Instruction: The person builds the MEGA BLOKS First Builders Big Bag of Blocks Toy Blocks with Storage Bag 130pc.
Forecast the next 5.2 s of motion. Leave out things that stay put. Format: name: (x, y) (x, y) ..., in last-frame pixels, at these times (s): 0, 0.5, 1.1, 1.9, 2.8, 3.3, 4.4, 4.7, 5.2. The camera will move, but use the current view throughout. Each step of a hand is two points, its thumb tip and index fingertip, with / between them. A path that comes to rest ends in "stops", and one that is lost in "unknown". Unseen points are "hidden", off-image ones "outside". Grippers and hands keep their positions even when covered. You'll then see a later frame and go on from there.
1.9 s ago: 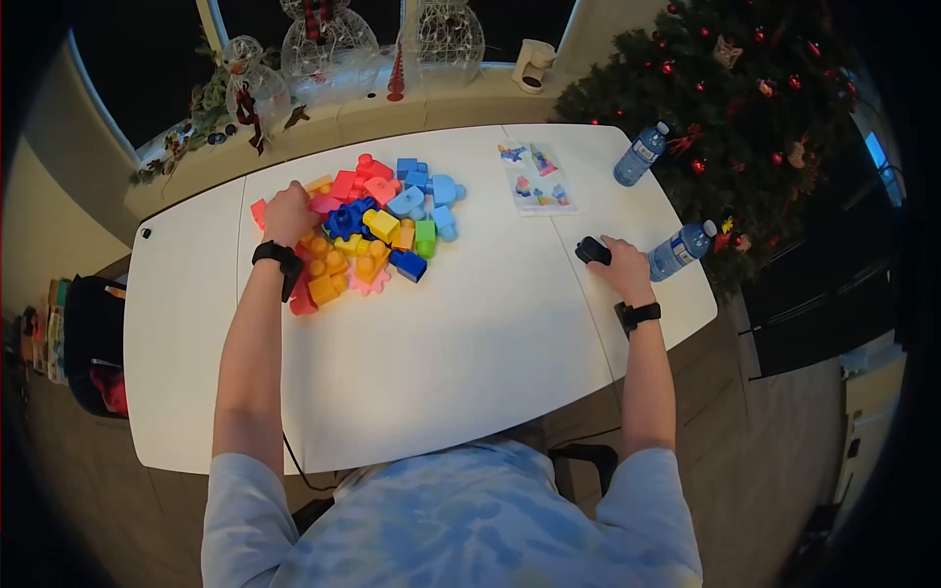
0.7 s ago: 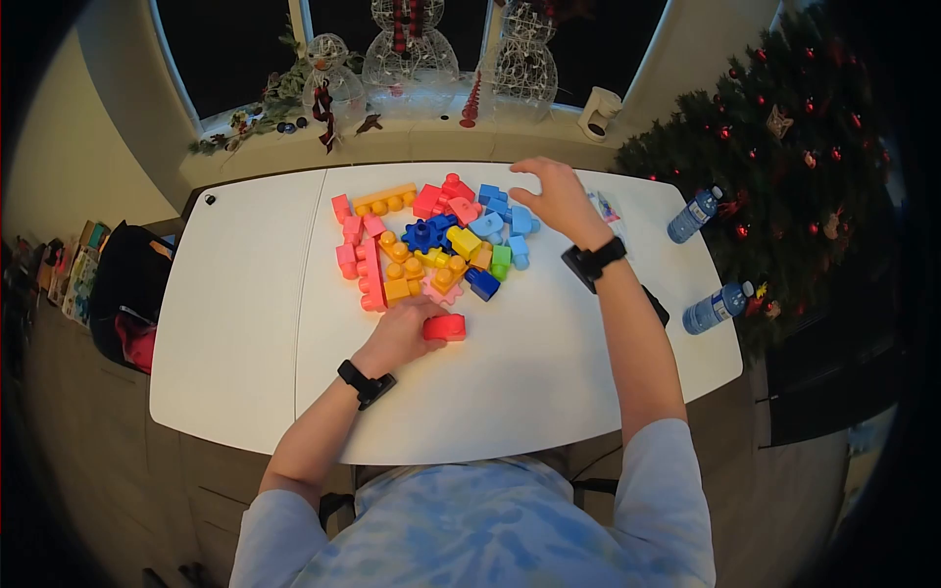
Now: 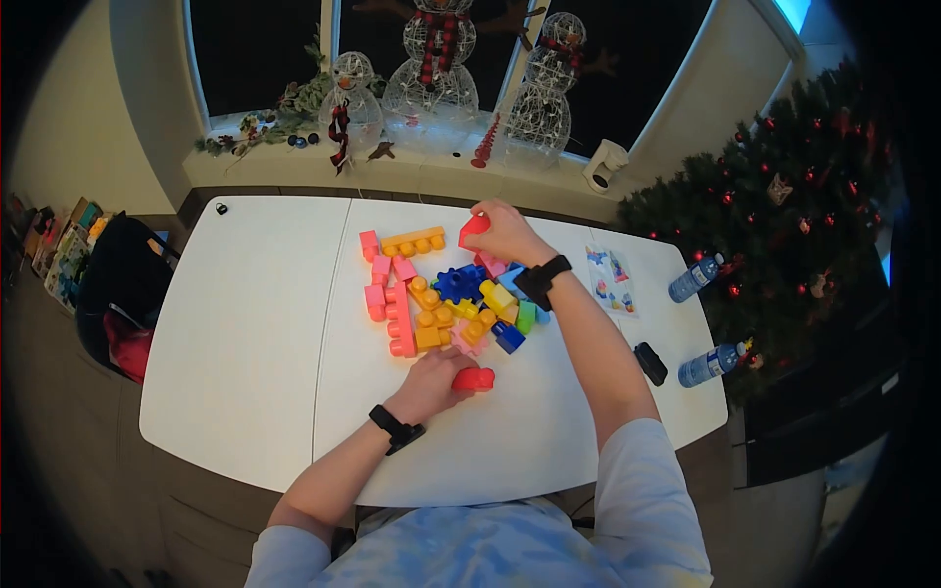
red block: (472, 379) (485, 386) (495, 387) (490, 387) (494, 395) (502, 402) (502, 402) (500, 400) (487, 404)
red block: (473, 229) (520, 380) (523, 386) (521, 389) (526, 395) (542, 403) (542, 403) (537, 401) (527, 407)
red block: (485, 239) (485, 239) (485, 239) (487, 225) (546, 392) (563, 396) (563, 396) (565, 394) hidden
long pink block: (400, 319) (400, 319) (400, 319) (400, 319) (400, 319) (396, 311) (532, 386) (525, 387) (521, 389)
left hand: (468, 390)/(474, 368) (481, 396)/(482, 373) (498, 399)/(493, 373) (493, 399)/(494, 380) (500, 408)/(496, 380) (409, 331)/(383, 321) (506, 403)/(523, 373) (506, 402)/(518, 370) (505, 401)/(514, 374)
right hand: (465, 238)/(476, 213) (510, 396)/(520, 368) (543, 339)/(545, 306) (480, 233)/(486, 215) (532, 407)/(531, 379) (561, 379)/(567, 349) (554, 389)/(555, 364) (547, 396)/(546, 374) (540, 397)/(537, 375)

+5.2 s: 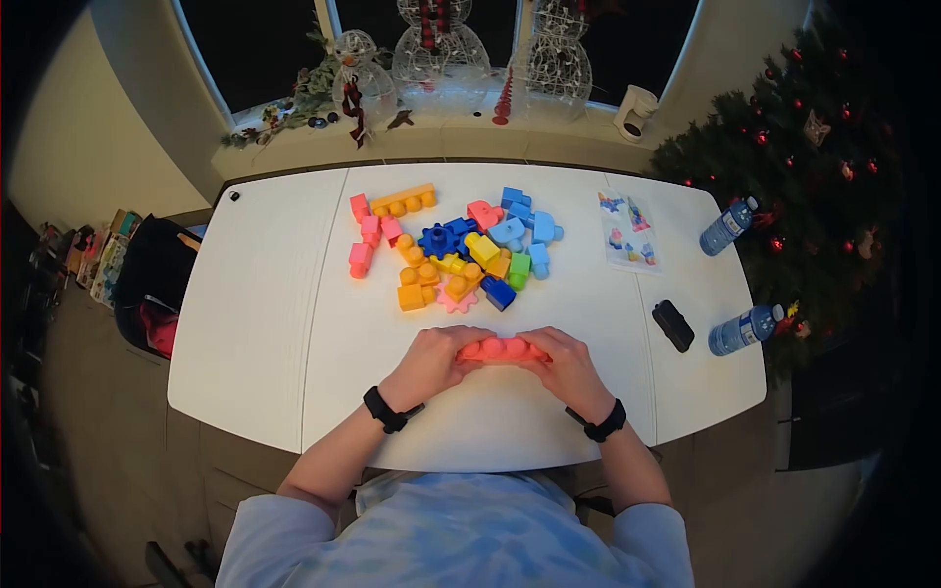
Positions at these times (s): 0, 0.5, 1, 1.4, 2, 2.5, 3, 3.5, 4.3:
long orange block: (403, 201) (405, 201) (413, 200) (485, 322) (494, 343) stops
small pink block: (359, 260) (359, 260) (359, 260) (359, 260) (359, 260) (359, 260) (359, 260) (356, 255) (469, 344)
left hand: (481, 362)/(491, 332) (395, 203)/(392, 190) (389, 195)/(394, 184) (467, 312)/(475, 309) (469, 341)/(469, 314) (462, 376)/(472, 327) (441, 339)/(431, 288) (358, 262)/(345, 246) (476, 378)/(483, 325)

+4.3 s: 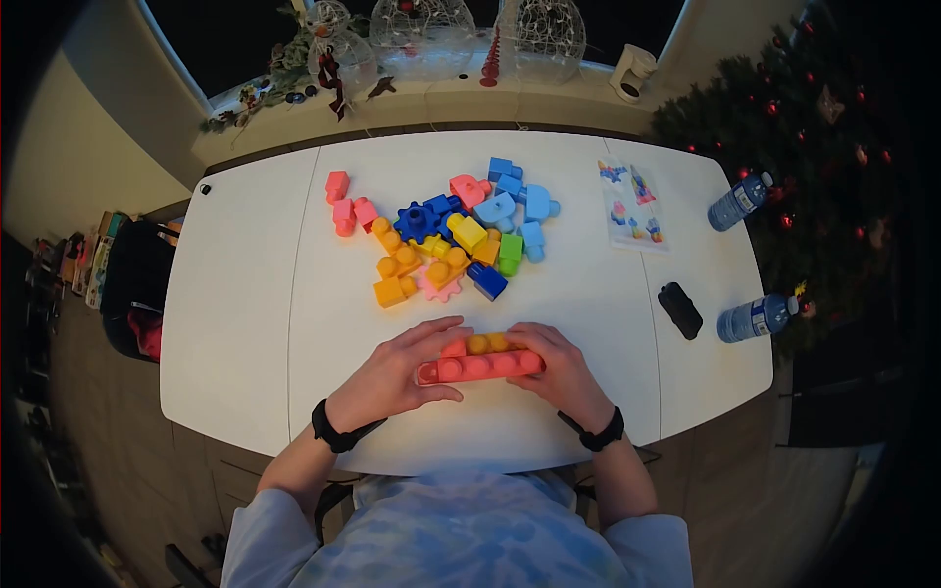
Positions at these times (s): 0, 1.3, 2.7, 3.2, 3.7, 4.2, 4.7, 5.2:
long orange block: (487, 343) (487, 344) (504, 347) (513, 354) stops
small pink block: (337, 185) (337, 185) (478, 350) (477, 344) stops
small pink block: (344, 218) (344, 218) (344, 218) (344, 218) (337, 213) (522, 321) (500, 342) (500, 340)
left hand: (461, 387)/(468, 328) (351, 183)/(324, 180) (471, 391)/(501, 328) (376, 240)/(370, 189) (353, 221)/(332, 197) (498, 361)/(481, 289) (469, 383)/(472, 327) (469, 380)/(471, 326)
right hand: (513, 376)/(512, 336) (514, 375)/(510, 336) (513, 375)/(509, 332) (514, 375)/(510, 335) (521, 377)/(522, 321) (517, 335)/(516, 291) (502, 340)/(496, 317) (497, 340)/(490, 325)

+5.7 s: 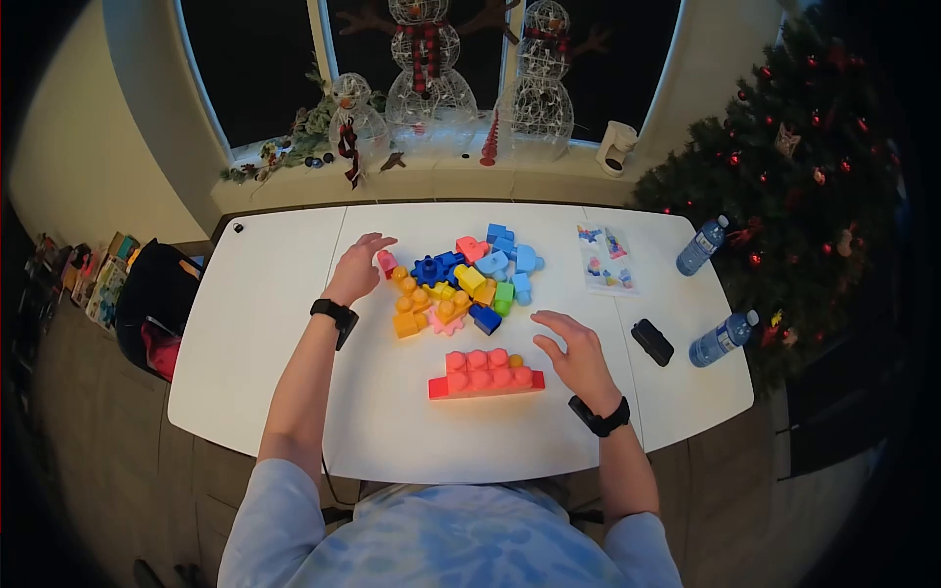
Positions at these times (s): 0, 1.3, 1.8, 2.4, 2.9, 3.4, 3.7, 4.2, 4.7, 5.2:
long pink block: (490, 379) (490, 379) (486, 375) (432, 371) stops
small pink block: (387, 262) (522, 352) stops
orange two-stud block: (453, 307) (453, 307) (453, 307) (448, 308) (450, 297) (473, 364) stops
left hand: (382, 265)/(392, 240) (472, 397)/(466, 339) (466, 392)/(466, 348) (464, 391)/(464, 348) (464, 391)/(462, 350) (462, 390)/(460, 351) (466, 392)/(461, 350) (462, 392)/(458, 351) (396, 287)/(409, 263) (391, 294)/(379, 275)
right hand: (539, 332)/(538, 310) (530, 350)/(526, 331) (518, 351)/(511, 340) (448, 303)/(438, 287) (446, 314)/(450, 286) (461, 371)/(473, 334) (474, 385)/(466, 344) (471, 389)/(457, 349) (510, 360)/(517, 319) (512, 355)/(519, 313)

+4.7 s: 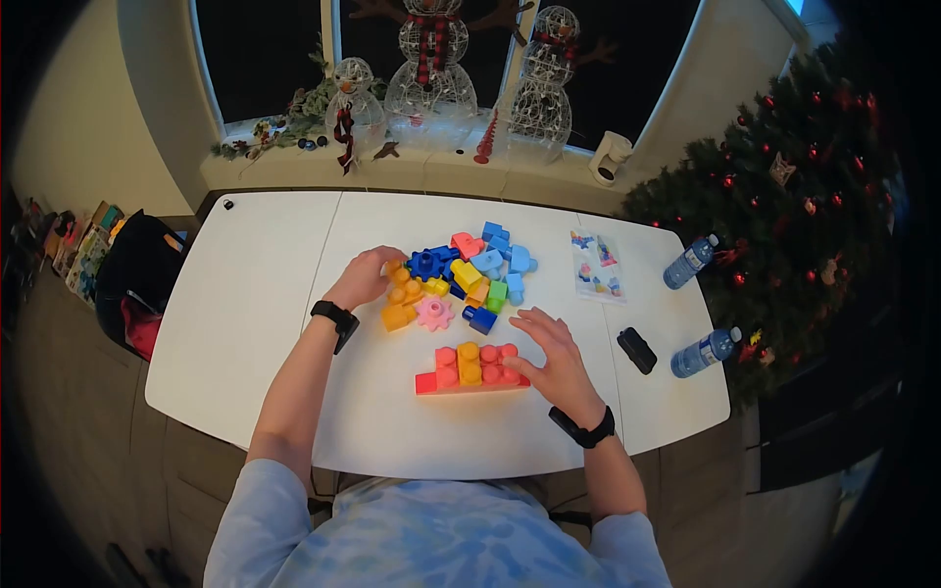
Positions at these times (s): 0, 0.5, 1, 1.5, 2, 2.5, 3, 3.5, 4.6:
long pink block: (484, 376) (484, 376) (471, 373) (457, 370) (455, 369) (454, 371) (489, 376) stops
orange two-stud block: (397, 272) (389, 269) (505, 347) (491, 361) stops
small orange block: (397, 316) (397, 316) (397, 316) (397, 316) (397, 316) (397, 316) (406, 316) (448, 347) (447, 349)
left hand: (389, 278)/(405, 254) (388, 285)/(377, 264) (494, 385)/(486, 320) (471, 385)/(465, 340) (472, 385)/(465, 340) (452, 382)/(454, 334) (407, 327)/(397, 305) (450, 359)/(449, 332) (472, 302)/(474, 275)
right hand: (506, 358)/(514, 318) (509, 354)/(518, 313) (485, 370)/(497, 308) (479, 386)/(476, 335) (478, 387)/(474, 337) stops

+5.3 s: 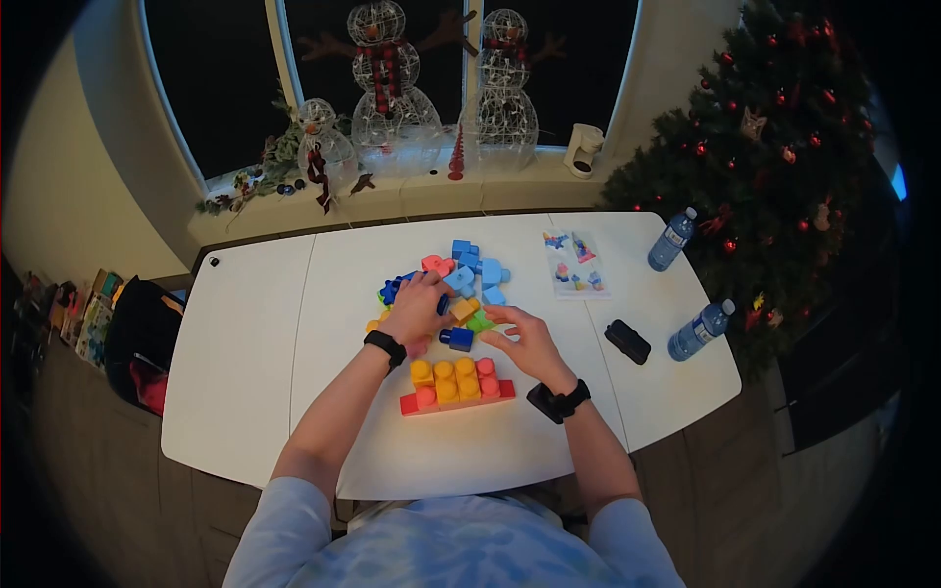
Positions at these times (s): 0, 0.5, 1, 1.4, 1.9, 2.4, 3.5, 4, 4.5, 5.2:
red block: (410, 404) (410, 404) (410, 404) (410, 404) (410, 404) (410, 404) hidden hidden (338, 375) (326, 358)
red block: (459, 406) (459, 406) (459, 406) (459, 406) (459, 406) (459, 406) hidden hidden (374, 377) (357, 349)
red block: (506, 390) (506, 390) (506, 390) (506, 390) (506, 390) (506, 390) (506, 390) (469, 398) (411, 359) (395, 329)
long pink block: (457, 400) (457, 400) (457, 400) (457, 400) (457, 400) (457, 400) (457, 400) (429, 388) (363, 348) (351, 324)
orange two-stud block: (445, 381) (445, 381) (445, 381) (445, 381) (445, 381) (445, 381) (445, 381) (402, 402) (345, 363) (335, 333)
orange two-stud block: (468, 378) (468, 378) (468, 378) (468, 378) (468, 378) (468, 378) (468, 378) (425, 400) (364, 359) (352, 327)
small orange block: (465, 309) (474, 298) (495, 350) (486, 360) (485, 360) (482, 360) hidden (447, 374) (382, 334) (367, 300)
orange two-stud block: (376, 325) (376, 325) (376, 325) (376, 325) (376, 325) (382, 314) (446, 368) (410, 378) (348, 340) (337, 309)
yellow block: hidden hidden (425, 322) (425, 322) (425, 322) (425, 322) (425, 322) (425, 322) (476, 351) hidden
yellow block: (407, 311) (407, 311) (407, 311) (407, 311) (407, 311) (407, 311) (407, 311) (433, 319) (456, 326) (452, 321)
dark blue gear block: (393, 290) (393, 290) (393, 290) (393, 290) (393, 290) (393, 290) (393, 290) (391, 296) (460, 311) (437, 300)
dark blue block: (457, 338) (457, 338) (457, 338) (457, 338) (457, 338) (457, 338) (457, 338) (457, 338) (500, 370) (488, 374)
left hand: (448, 315)/(447, 301) (452, 301)/(453, 290) (434, 405)/(429, 325) (438, 405)/(424, 359) (428, 405)/(420, 356) (380, 328)/(373, 307) (449, 394)/(444, 351) (410, 411)/(406, 369) (361, 372)/(343, 331) (344, 338)/(332, 301)
right hand: (479, 337)/(484, 304) (491, 310)/(498, 291) (494, 360)/(492, 321) (485, 370)/(478, 344) (486, 366)/(479, 344) (480, 371)/(475, 345) (467, 356)/(465, 344) (394, 318)/(376, 283) (469, 325)/(449, 314) (450, 331)/(442, 300)

